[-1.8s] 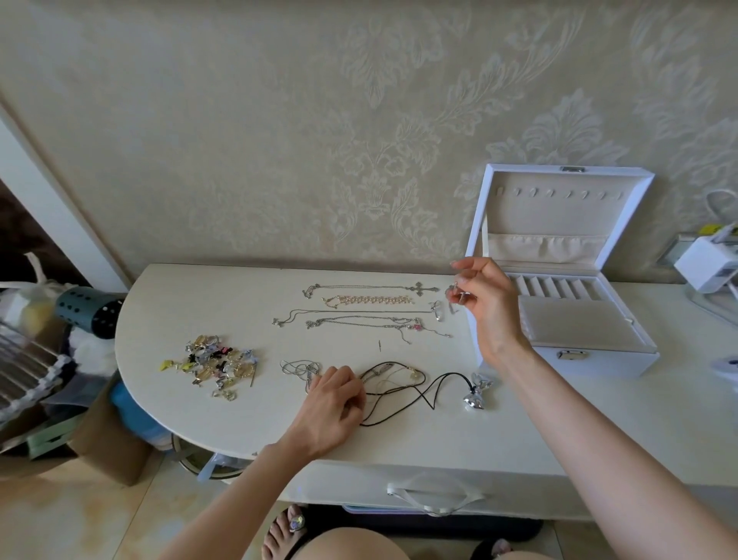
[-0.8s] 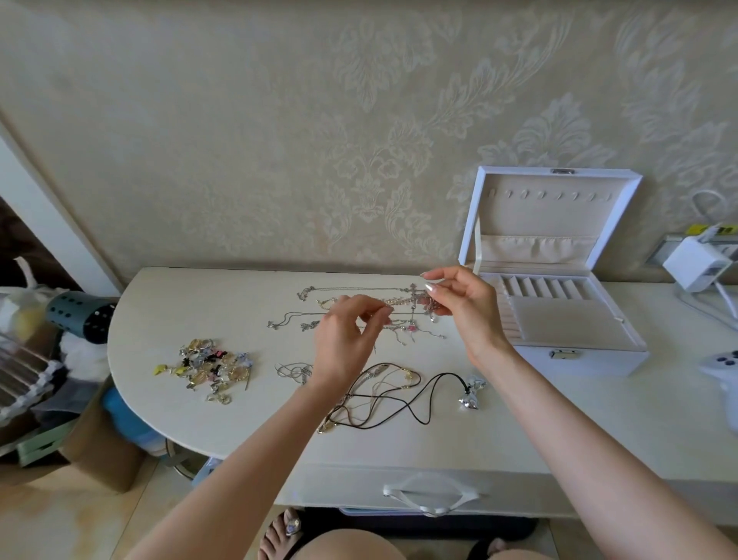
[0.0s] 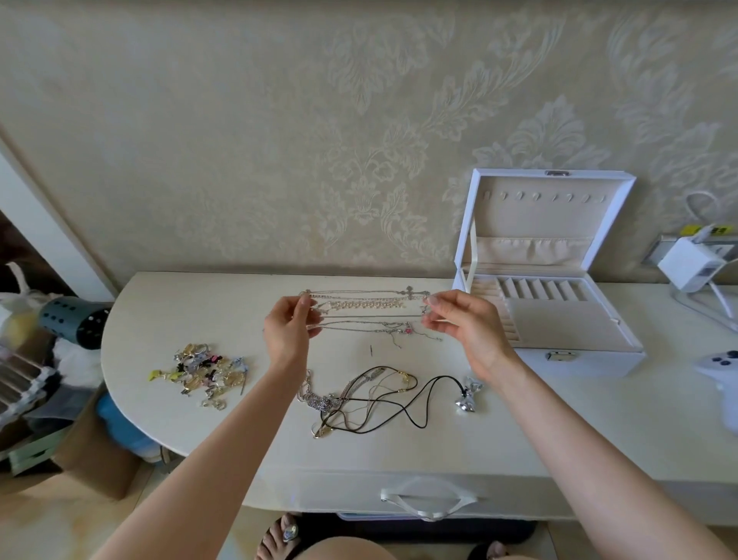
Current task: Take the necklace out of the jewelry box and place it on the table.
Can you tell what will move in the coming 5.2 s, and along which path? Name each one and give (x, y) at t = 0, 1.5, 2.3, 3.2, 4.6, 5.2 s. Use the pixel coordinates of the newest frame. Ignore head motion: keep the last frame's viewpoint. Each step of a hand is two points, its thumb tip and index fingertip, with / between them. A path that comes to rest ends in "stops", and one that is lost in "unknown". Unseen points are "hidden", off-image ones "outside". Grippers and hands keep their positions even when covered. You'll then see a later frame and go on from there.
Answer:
short silver link chain: (369, 299) (365, 341) (352, 343) stops
long silver chain necklace: (317, 400) (317, 400) (316, 398) (337, 396) (327, 387) (330, 353)
left hand: (304, 298)/(314, 303) (318, 332)/(308, 332) (326, 385)/(319, 374) (326, 394)/(322, 390) (334, 355)/(332, 362) (326, 352)/(326, 355)
right hand: (427, 304)/(427, 306) (422, 340)/(420, 344) (385, 373)/(378, 367) (353, 390)/(346, 380) (353, 384)/(336, 376) (367, 326)/(355, 336)

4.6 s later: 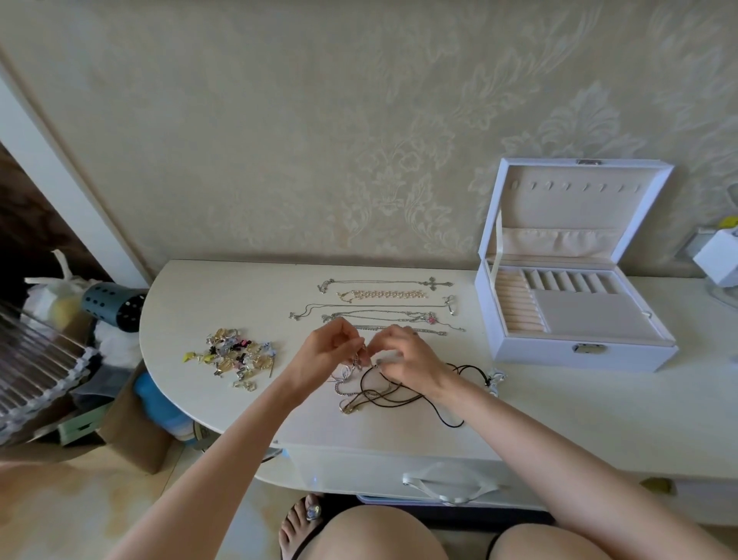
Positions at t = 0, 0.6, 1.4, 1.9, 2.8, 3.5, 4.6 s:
long silver chain necklace: (352, 372) (356, 339) (356, 336) (360, 345) (376, 331) (381, 313) (389, 311)
left hand: (360, 341)/(358, 347) (352, 339)/(352, 341) (321, 315)/(336, 315) (346, 310)/(358, 296) (366, 306)/(363, 323) (333, 267)/(344, 278) (336, 282)/(327, 299)
right hand: (378, 370)/(362, 361) (393, 313)/(381, 322) (412, 307)/(404, 327) (378, 351)/(373, 347) (390, 310)/(387, 318) (420, 302)/(428, 327) (446, 310)/(440, 313)

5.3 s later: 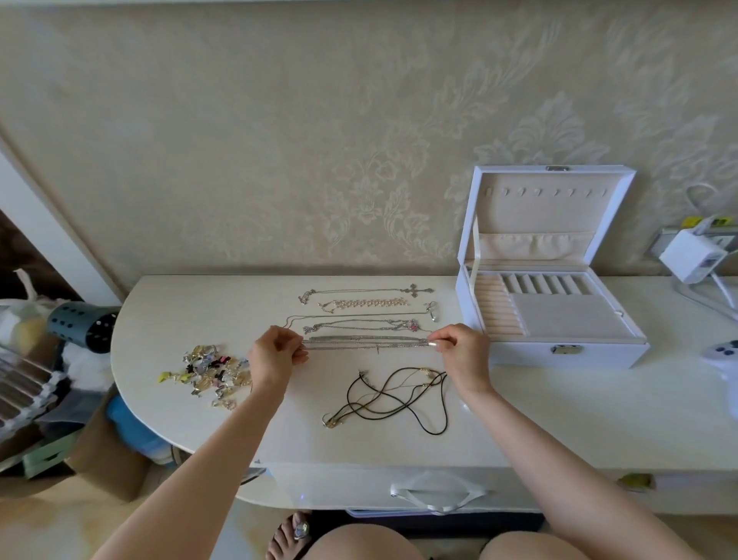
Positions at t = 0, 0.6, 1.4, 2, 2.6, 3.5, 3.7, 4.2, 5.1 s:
brown cord and gold chain necklace: (381, 395) (381, 395) (371, 391) (370, 386) (391, 366) (414, 356) (415, 358) (390, 381) (393, 377)
left hand: (293, 343)/(296, 342) (303, 346)/(300, 339) (363, 361)/(358, 353) (342, 379)/(335, 378) (326, 406)/(319, 395) (374, 362)/(388, 363) (379, 374)/(387, 372) (384, 376)/(379, 358) (375, 360)/(375, 360)
right hand: (441, 348)/(430, 343) (437, 353)/(430, 350) (397, 377)/(374, 370) (395, 368)/(398, 368) (408, 352)/(412, 354) (432, 331)/(433, 336) (432, 332)/(433, 337) (393, 375)/(377, 359) (392, 356)/(395, 356)

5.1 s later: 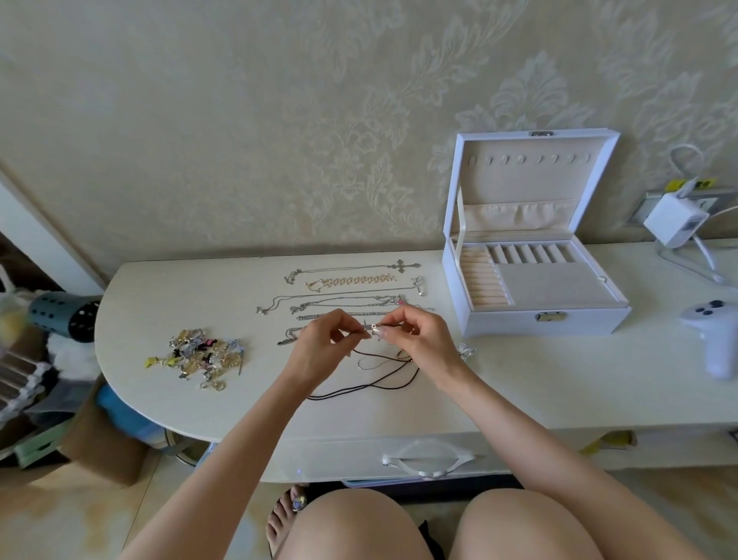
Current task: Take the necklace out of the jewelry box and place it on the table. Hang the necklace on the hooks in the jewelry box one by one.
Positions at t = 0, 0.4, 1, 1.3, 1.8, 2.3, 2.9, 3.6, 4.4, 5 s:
brown cord and gold chain necklace: (374, 348) (384, 348) (374, 320) (362, 311) (351, 333) (348, 349) (370, 352) stops
black cord necklace with silver bow pendant: (378, 384) (378, 384) (378, 384) (378, 384) (378, 384) (378, 384) (401, 377) (379, 373) (386, 381) (386, 381)
silver necklace with cross pendant: (353, 268) (353, 268) (353, 268) (353, 268) (353, 268) (353, 268) (353, 268) (353, 268) (375, 265) (391, 262)
left hand: (361, 335)/(361, 335) (382, 330)/(373, 339) (319, 298)/(323, 315) (292, 306)/(300, 320) (290, 329)/(289, 331) (291, 342)/(286, 339) (384, 387)/(372, 364) (308, 369)/(303, 366) (355, 261)/(352, 255) (387, 262)/(388, 250)
right hand: (377, 330)/(380, 330) (383, 333)/(378, 325) (414, 297)/(412, 318) (421, 293)/(420, 306) (408, 326)/(406, 324) (408, 341)/(404, 344) (450, 357)/(444, 343) (437, 378)/(428, 373) (407, 257)/(405, 258) (412, 260)/(402, 260)

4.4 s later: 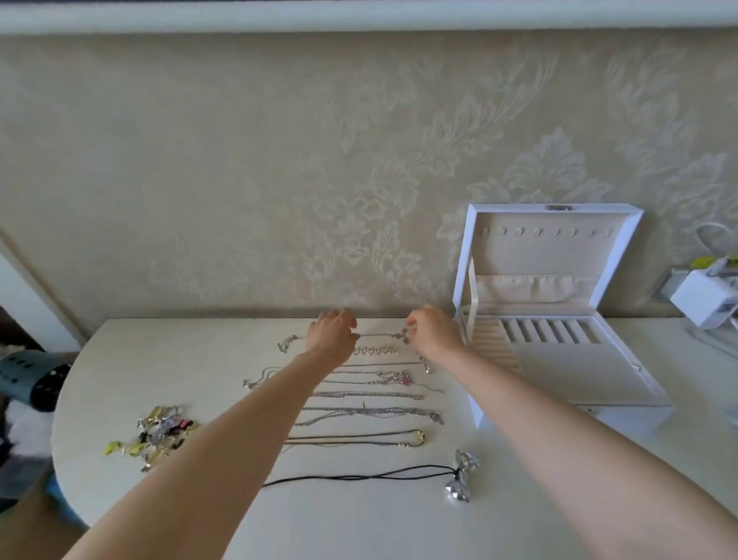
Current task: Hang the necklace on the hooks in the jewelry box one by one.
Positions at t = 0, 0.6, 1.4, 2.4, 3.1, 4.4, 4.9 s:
silver necklace with cross pendant: (378, 335) (395, 331) (523, 261) (538, 340) (520, 335) (536, 324) (530, 331)
left hand: (356, 329)/(353, 321) (392, 331)/(393, 317) (471, 217)/(471, 219) (539, 309)/(547, 301) (518, 316)/(516, 313) (526, 301)/(518, 306) (523, 302)/(519, 307)
right hand: (413, 327)/(411, 327) (419, 330)/(407, 329) (520, 272)/(522, 262) (550, 325)/(536, 296) (535, 288)/(538, 294) (552, 279)/(559, 293) (543, 271)/(545, 288)

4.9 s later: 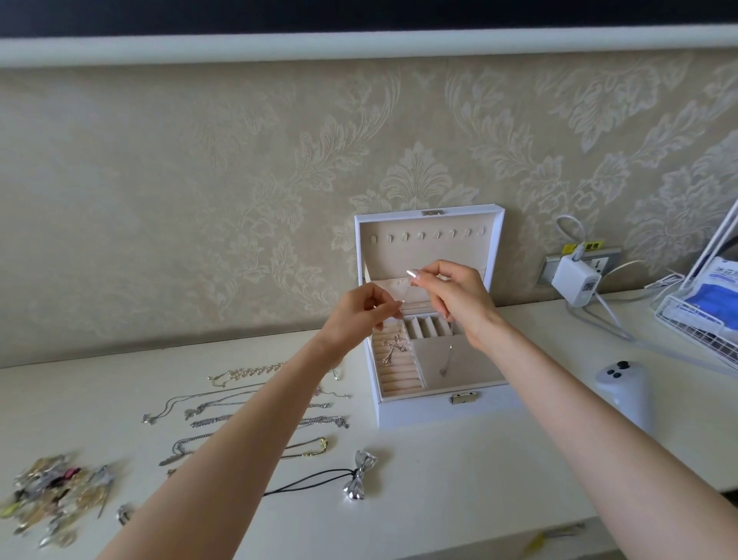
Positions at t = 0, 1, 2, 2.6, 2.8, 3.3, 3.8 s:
silver necklace with cross pendant: (401, 329) (401, 325) (382, 289) (386, 284) (386, 290) (383, 279) (378, 275)
left hand: (399, 303)/(394, 308) (399, 296)/(398, 284) (382, 258)/(384, 253) (389, 263)/(382, 256) (377, 270)/(377, 257) (379, 248)/(372, 246) (374, 239)/(374, 238)
right hand: (411, 273)/(415, 288) (405, 297)/(390, 270) (378, 271)/(381, 268) (387, 265)/(395, 264) (385, 270)/(392, 262) (382, 260)/(375, 256) (382, 253)/(375, 243)

